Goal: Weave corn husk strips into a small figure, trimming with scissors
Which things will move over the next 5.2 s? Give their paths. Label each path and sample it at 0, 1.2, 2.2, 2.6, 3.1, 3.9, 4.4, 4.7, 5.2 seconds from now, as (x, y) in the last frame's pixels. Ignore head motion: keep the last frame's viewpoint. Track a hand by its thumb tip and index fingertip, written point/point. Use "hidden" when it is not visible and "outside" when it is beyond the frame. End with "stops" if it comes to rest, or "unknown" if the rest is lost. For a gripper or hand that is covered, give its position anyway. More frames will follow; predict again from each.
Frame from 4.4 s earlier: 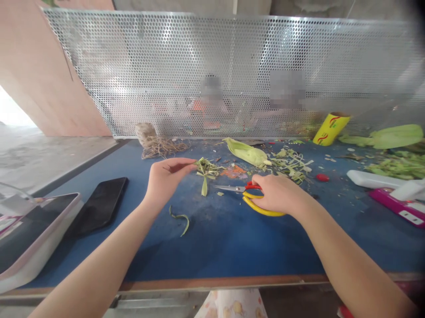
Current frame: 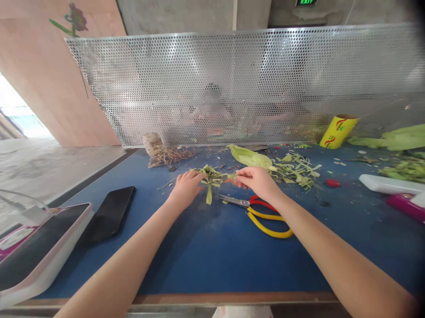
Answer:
woven corn husk figure: (211, 180) (218, 187) (223, 190) (224, 191) (226, 191) (220, 192) (220, 191) (220, 192) (222, 194)
left hand: (201, 187)/(208, 179) (216, 189)/(210, 193) (223, 198)/(220, 193) (225, 198)/(224, 192) (226, 197)/(227, 198) (221, 191)/(220, 192) (221, 188)/(219, 189) (223, 188)/(219, 192) (225, 192)/(221, 196)
right hand: (236, 178)/(235, 180) (227, 188)/(225, 188) (223, 197)/(222, 196) (224, 197)/(224, 198) (225, 196)/(222, 201) (223, 196)/(221, 193) (223, 194)/(220, 191) (220, 192)/(220, 195) (222, 198)/(228, 201)

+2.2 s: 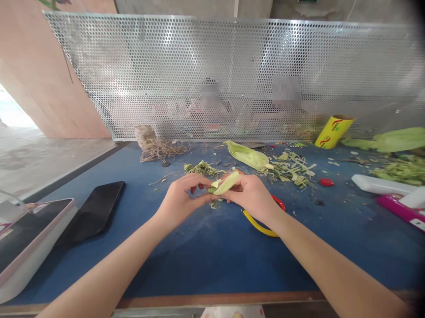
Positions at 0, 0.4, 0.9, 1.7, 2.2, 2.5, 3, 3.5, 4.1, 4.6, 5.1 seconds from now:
woven corn husk figure: (218, 188) (219, 189) (222, 189) (215, 190) (215, 189) (216, 190) (218, 192) (215, 193) (205, 205) (195, 195) (202, 186)
short piece of thin twine: (160, 180) (160, 180) (160, 180) (160, 180) (160, 180) (160, 180) (160, 180) (160, 180) (160, 180) (159, 173) (214, 164)
left hand: (218, 196)/(215, 191) (220, 197)/(219, 190) (222, 195)/(222, 197) (216, 189)/(215, 190) (216, 185)/(214, 186) (219, 185)/(214, 190) (221, 190)/(216, 194) (219, 190)/(215, 196) (210, 196)/(211, 200) (196, 182)/(197, 187) (204, 183)/(203, 184)
right hand: (218, 195)/(217, 194) (220, 195)/(220, 196) (221, 194)/(217, 199) (218, 194)/(217, 190) (218, 192)/(215, 189) (216, 190)/(215, 193) (218, 197)/(224, 199) (214, 195)/(218, 200) (176, 177)/(176, 180) (171, 167)/(172, 172) (222, 167)/(222, 168)

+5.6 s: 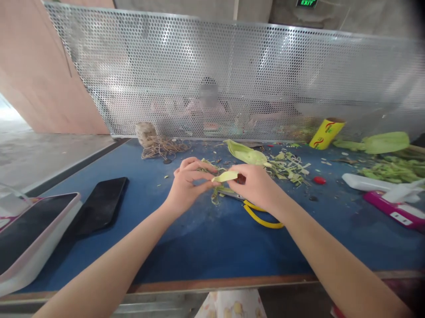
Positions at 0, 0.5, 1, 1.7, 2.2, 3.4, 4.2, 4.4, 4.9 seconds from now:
right hand: (229, 182)/(227, 186) (228, 182)/(228, 189) (227, 184)/(226, 189) (229, 182)/(226, 186) (229, 182)/(227, 184) (207, 204)/(211, 208) (228, 187)/(222, 187) (233, 182)/(231, 182) (231, 182)/(228, 177)

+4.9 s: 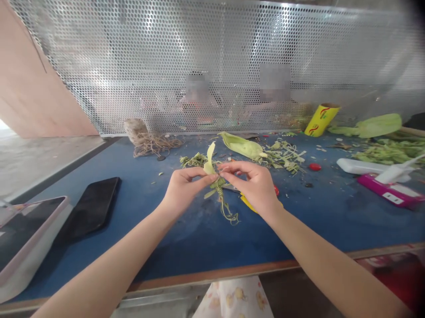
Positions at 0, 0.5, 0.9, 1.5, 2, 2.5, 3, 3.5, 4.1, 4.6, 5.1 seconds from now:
woven corn husk figure: (216, 181) (216, 180) (218, 181) (218, 182) (216, 184) (218, 187) (219, 187) (220, 184) (223, 190) (219, 186) (220, 188)
short piece of thin twine: (218, 171) (219, 170) (221, 173) (221, 177) (221, 179) hidden hidden hidden hidden (221, 178) (222, 180)
left hand: (216, 179)/(216, 177) (217, 178)/(216, 176) (219, 179)/(219, 179) (220, 179)/(219, 180) (219, 180)/(218, 181) (220, 183)/(219, 186) (221, 181)/(221, 185) (220, 180)/(218, 180) (222, 187)/(224, 187) (219, 181)/(220, 181) (223, 182)/(222, 179)
right hand: (225, 175)/(221, 170) (223, 174)/(225, 168) (223, 176)/(222, 172) (224, 178)/(221, 173) (229, 179)/(224, 180) (227, 189)/(222, 190) (226, 185)/(223, 184) (226, 176)/(230, 172) (227, 182)/(228, 178) (225, 180)/(221, 177) (223, 184)/(225, 186)

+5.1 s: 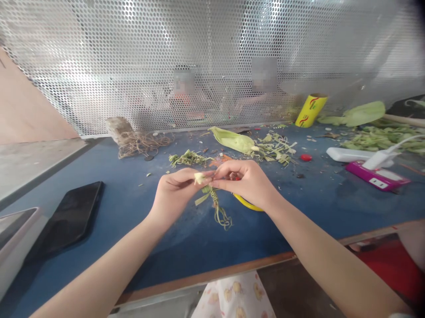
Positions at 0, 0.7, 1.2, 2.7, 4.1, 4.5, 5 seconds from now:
short piece of thin twine: (211, 179) (210, 171) (210, 170) (207, 190) hidden hidden hidden
left hand: (211, 181)/(210, 178) (208, 179)/(209, 176) (209, 177)/(209, 176) (209, 180)/(211, 179) (209, 177)/(205, 164) (212, 181)/(197, 154) (217, 194)/(203, 192)
right hand: (211, 184)/(215, 185) (220, 178)/(210, 180) (216, 181)/(209, 186) (214, 198)/(212, 203) (208, 184)/(206, 184) (209, 192)/(208, 189) (210, 180)/(213, 183)

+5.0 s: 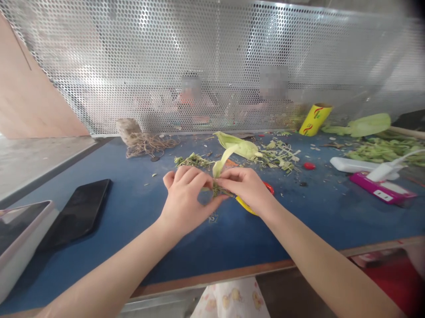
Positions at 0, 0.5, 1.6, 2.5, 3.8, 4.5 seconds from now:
woven corn husk figure: (217, 182) (218, 182) (223, 181) (218, 176) (225, 191) (225, 213)
short piece of thin twine: hidden hidden (217, 184) (209, 179) (213, 178) hidden
left hand: (222, 196)/(208, 193) (211, 185)/(211, 188) (214, 187)/(215, 193) (205, 179)/(207, 181) (205, 182)/(212, 183) (218, 202)/(222, 185)
right hand: (216, 182)/(218, 186) (221, 177)/(223, 187) (225, 170)/(220, 173) (222, 172)/(216, 174) (222, 183)/(223, 186) (217, 205)/(218, 213)

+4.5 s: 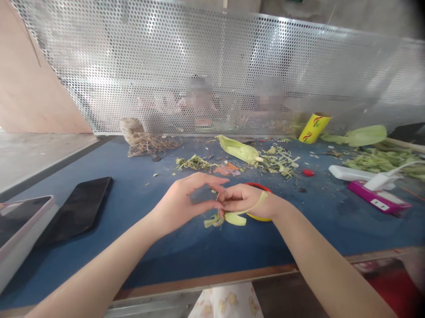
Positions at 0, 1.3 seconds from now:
woven corn husk figure: (226, 215) (219, 200)
left hand: (219, 203)/(224, 187) (220, 199)/(211, 167)
right hand: (219, 207)/(219, 215) (218, 194)/(216, 193)

